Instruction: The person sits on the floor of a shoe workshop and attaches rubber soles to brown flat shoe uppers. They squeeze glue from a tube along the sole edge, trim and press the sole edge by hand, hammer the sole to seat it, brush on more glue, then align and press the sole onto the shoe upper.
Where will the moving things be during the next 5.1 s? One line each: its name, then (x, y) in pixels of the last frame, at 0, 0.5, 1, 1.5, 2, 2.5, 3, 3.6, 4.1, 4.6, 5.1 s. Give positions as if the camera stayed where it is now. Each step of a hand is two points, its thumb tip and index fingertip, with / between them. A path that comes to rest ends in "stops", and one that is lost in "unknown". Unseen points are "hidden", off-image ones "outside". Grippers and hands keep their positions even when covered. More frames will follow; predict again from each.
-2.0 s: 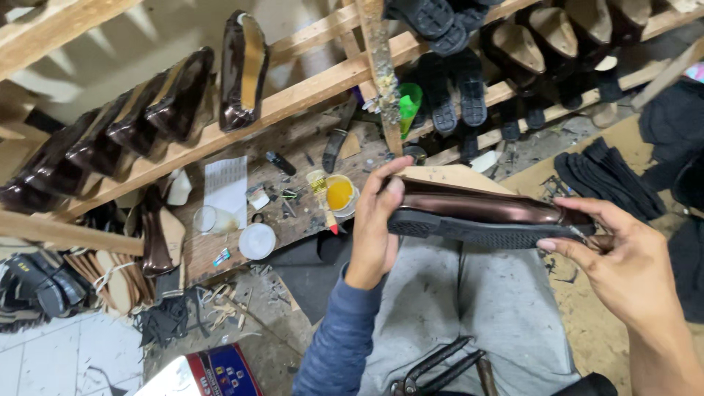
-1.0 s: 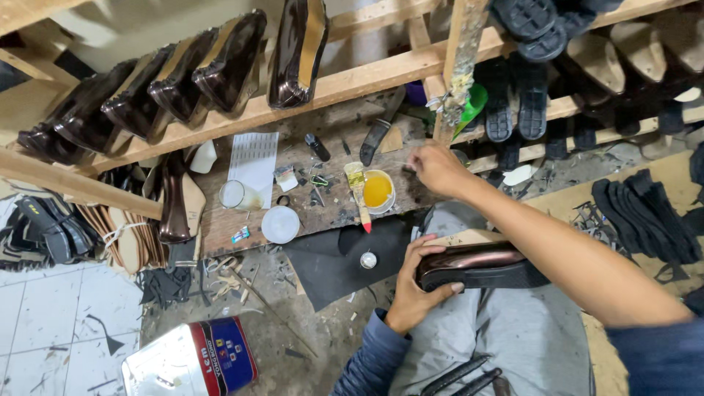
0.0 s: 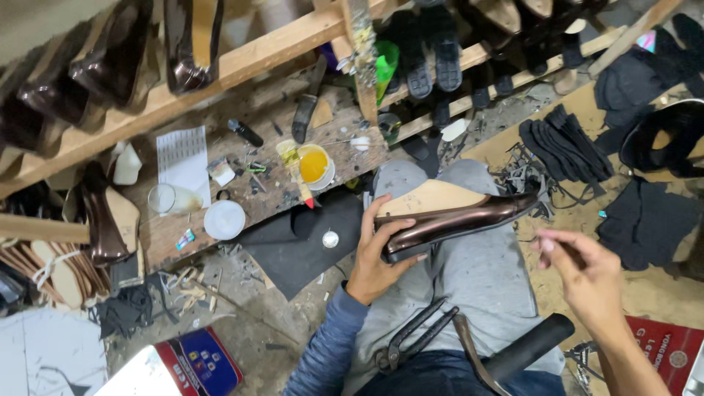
brown flat shoe with black rubber sole on a last: (456, 220) (472, 199) (475, 184) (486, 182) (483, 180) (480, 183) (481, 183) (470, 184) (464, 185) (462, 181) (468, 178)
cobbler's hammer with black handle: (512, 358) (497, 365) (587, 250) (585, 222) (589, 215) (597, 229) (611, 204) (587, 208) (530, 200) (517, 223) (463, 205)
left hand: (421, 259)/(409, 222) (469, 217)/(489, 169) (463, 196)/(493, 145) (475, 180)/(501, 136) (469, 187)/(494, 141) (472, 184)/(488, 144) (473, 185)/(491, 145) (397, 162)/(407, 158) (389, 159)/(401, 160) (390, 155)/(403, 159) (387, 143)/(404, 151)
right hand: (546, 246)/(541, 235) (535, 368)/(505, 337) (554, 267)/(561, 263) (564, 228)/(582, 231) (561, 239)/(567, 240) (550, 225)/(549, 223) (576, 225)/(569, 235) (561, 230)/(572, 236) (497, 218)/(504, 222) (456, 220)/(469, 215) (450, 228)/(455, 227)

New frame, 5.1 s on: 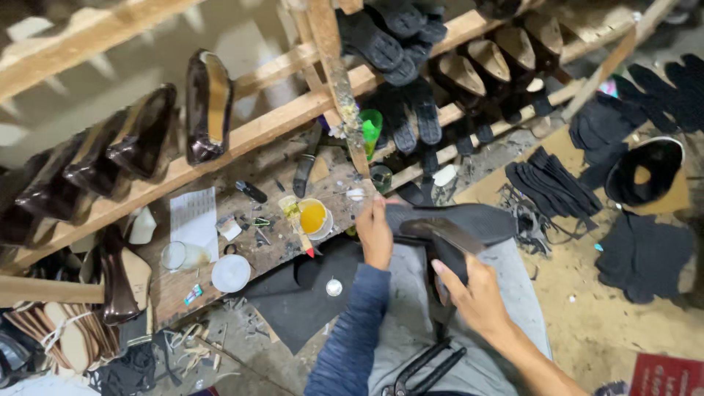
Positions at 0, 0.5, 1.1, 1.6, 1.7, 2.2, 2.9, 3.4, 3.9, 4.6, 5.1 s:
brown flat shoe with black rubber sole on a last: (451, 223) (448, 216) (483, 239) (472, 257) (477, 259) (497, 269) (479, 224) (439, 222) (413, 230) (369, 231) (364, 223)
cobbler's hammer with black handle: (447, 249) outside (565, 382) stops
left hand: (376, 196)/(393, 202) (378, 184)/(395, 191) (395, 260)/(407, 251) (425, 248)/(419, 221) (418, 251)/(417, 225) (419, 253)/(428, 236) (409, 214)/(432, 211) (398, 219)/(426, 211) (389, 224)/(417, 216) (386, 229)/(398, 224) (395, 231)/(398, 215)
right hand: (439, 271)/(444, 269) (547, 395)/(551, 389) (439, 265)/(446, 245) (425, 305)/(446, 246) (429, 316)/(449, 252) (436, 324)/(458, 258) (494, 264)/(500, 240) (477, 264)/(478, 244) (462, 264)/(463, 245) (440, 257)/(439, 241) (441, 243)/(440, 225)

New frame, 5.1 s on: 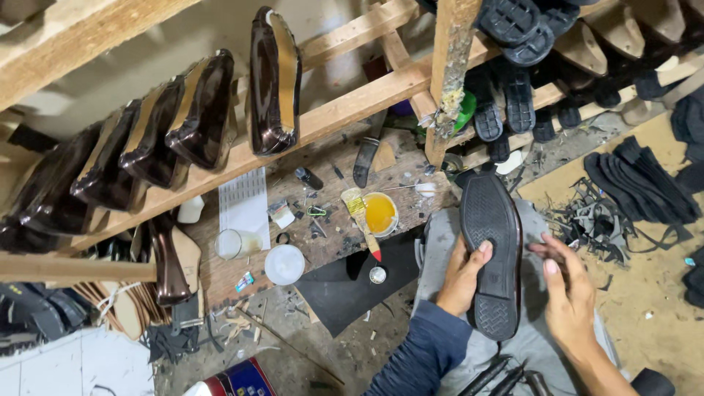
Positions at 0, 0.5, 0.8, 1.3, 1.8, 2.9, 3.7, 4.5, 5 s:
brown flat shoe with black rubber sole on a last: (492, 253) (556, 300) (601, 304) outside outside outside (536, 286) (610, 309) (602, 309)
left hand: (490, 242)/(490, 221) (510, 263)/(509, 247) (497, 258)/(496, 241) (492, 252)/(489, 226) (552, 283)/(546, 254) outside (541, 243)/(525, 224) (554, 236)/(535, 187) (565, 256)/(542, 203)
right hand: (549, 263)/(547, 239) (527, 287)/(552, 250) (548, 290)/(571, 255) (571, 288)/(577, 264) (637, 280)/(637, 254) (657, 386)/(653, 374) (638, 317)/(629, 306) (658, 375)/(589, 307) (650, 384)/(585, 315)

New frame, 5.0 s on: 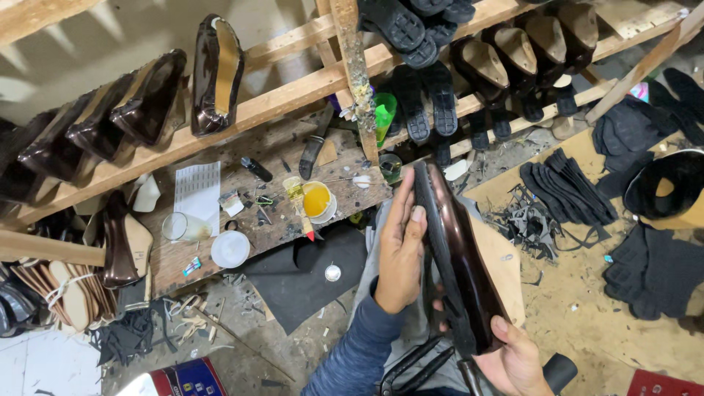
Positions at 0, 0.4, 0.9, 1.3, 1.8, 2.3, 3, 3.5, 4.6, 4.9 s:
brown flat shoe with black rubber sole on a last: (462, 262) (469, 271) (461, 288) (458, 293) (451, 287) (491, 243) (466, 229) (465, 234) (464, 237) (460, 235)
left hand: (421, 211)/(411, 173) (424, 216)/(427, 180) (398, 235)/(430, 214) (372, 237)/(405, 221) (362, 227)/(387, 207) (386, 225)/(379, 191) (357, 226)/(360, 203) (351, 231)/(359, 215) (358, 236)/(353, 224) (357, 234)/(356, 223)
right hand: (497, 322)/(465, 276) (483, 334)/(510, 288) (486, 333)/(500, 316) (487, 328)/(487, 330) (476, 329)/(477, 324) (580, 248)/(575, 240) (574, 223)/(544, 200) (576, 219)/(537, 198) (558, 216)/(520, 199) (548, 214)/(508, 203)

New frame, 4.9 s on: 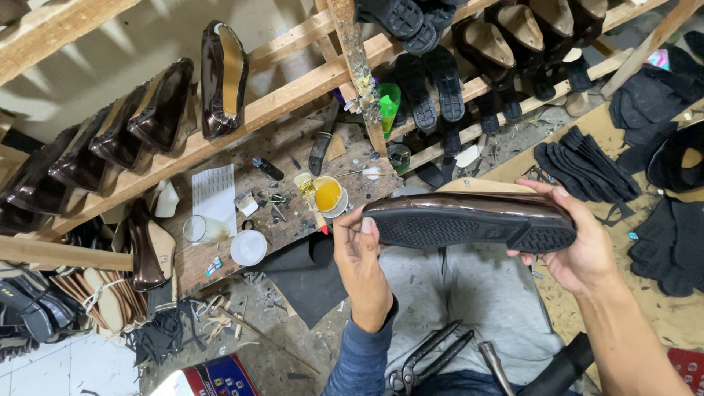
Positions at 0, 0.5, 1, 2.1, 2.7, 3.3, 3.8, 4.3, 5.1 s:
brown flat shoe with black rubber sole on a last: (471, 218) (464, 217) (466, 218) (465, 222) (466, 213) (474, 211) (477, 213) (466, 213) (456, 211)
cobbler's hammer with black handle: (552, 372) (552, 372) (552, 372) (552, 372) (552, 372) (552, 372) (552, 372) (552, 372) (589, 317)
left hand: (368, 222)/(367, 212) (359, 221)/(359, 209) (357, 221)/(360, 207) (357, 221)/(360, 216) (360, 219)/(359, 195) (367, 224)/(357, 195) (369, 224)/(360, 192) (435, 231)/(374, 190) (456, 238)/(483, 178)
right hand: (561, 190)/(519, 183) (560, 190)/(514, 189) (568, 194)/(526, 184) (570, 191)/(519, 194) (560, 211)/(534, 180) (559, 226)/(548, 173) (556, 226)/(555, 175) (532, 241)/(527, 202) (562, 341)/(560, 306)

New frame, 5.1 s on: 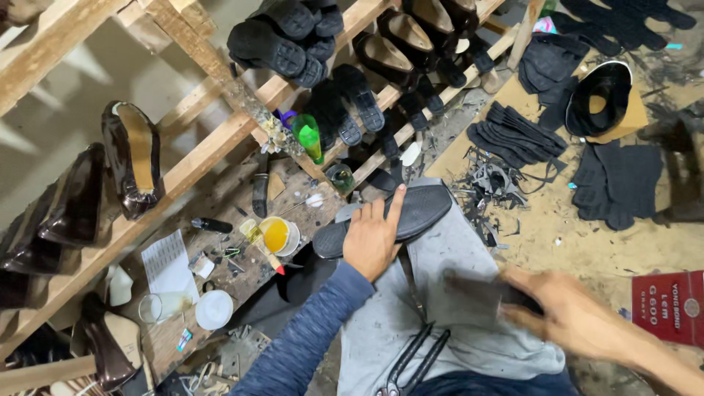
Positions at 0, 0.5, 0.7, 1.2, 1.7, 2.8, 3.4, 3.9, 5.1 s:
cobbler's hammer with black handle: (500, 294) (514, 216) (582, 244) (464, 234) (539, 260) (381, 229) (399, 270) (393, 229) (485, 252)
left hand: (397, 244)/(399, 184) (394, 226)/(406, 185) (393, 229)/(405, 189) (405, 241)/(388, 196) (328, 224)/(338, 223) (322, 221)/(334, 214) (310, 225)/(332, 213) (314, 225)/(327, 217) (323, 228)/(328, 222)
right hand: (510, 314)/(503, 280) (504, 246)/(504, 242) (497, 257)/(495, 255) (457, 253)/(461, 258) (587, 271)/(543, 246) (404, 247)/(415, 240) (398, 263)/(396, 250) (410, 254)/(424, 257) (487, 280)/(487, 286)

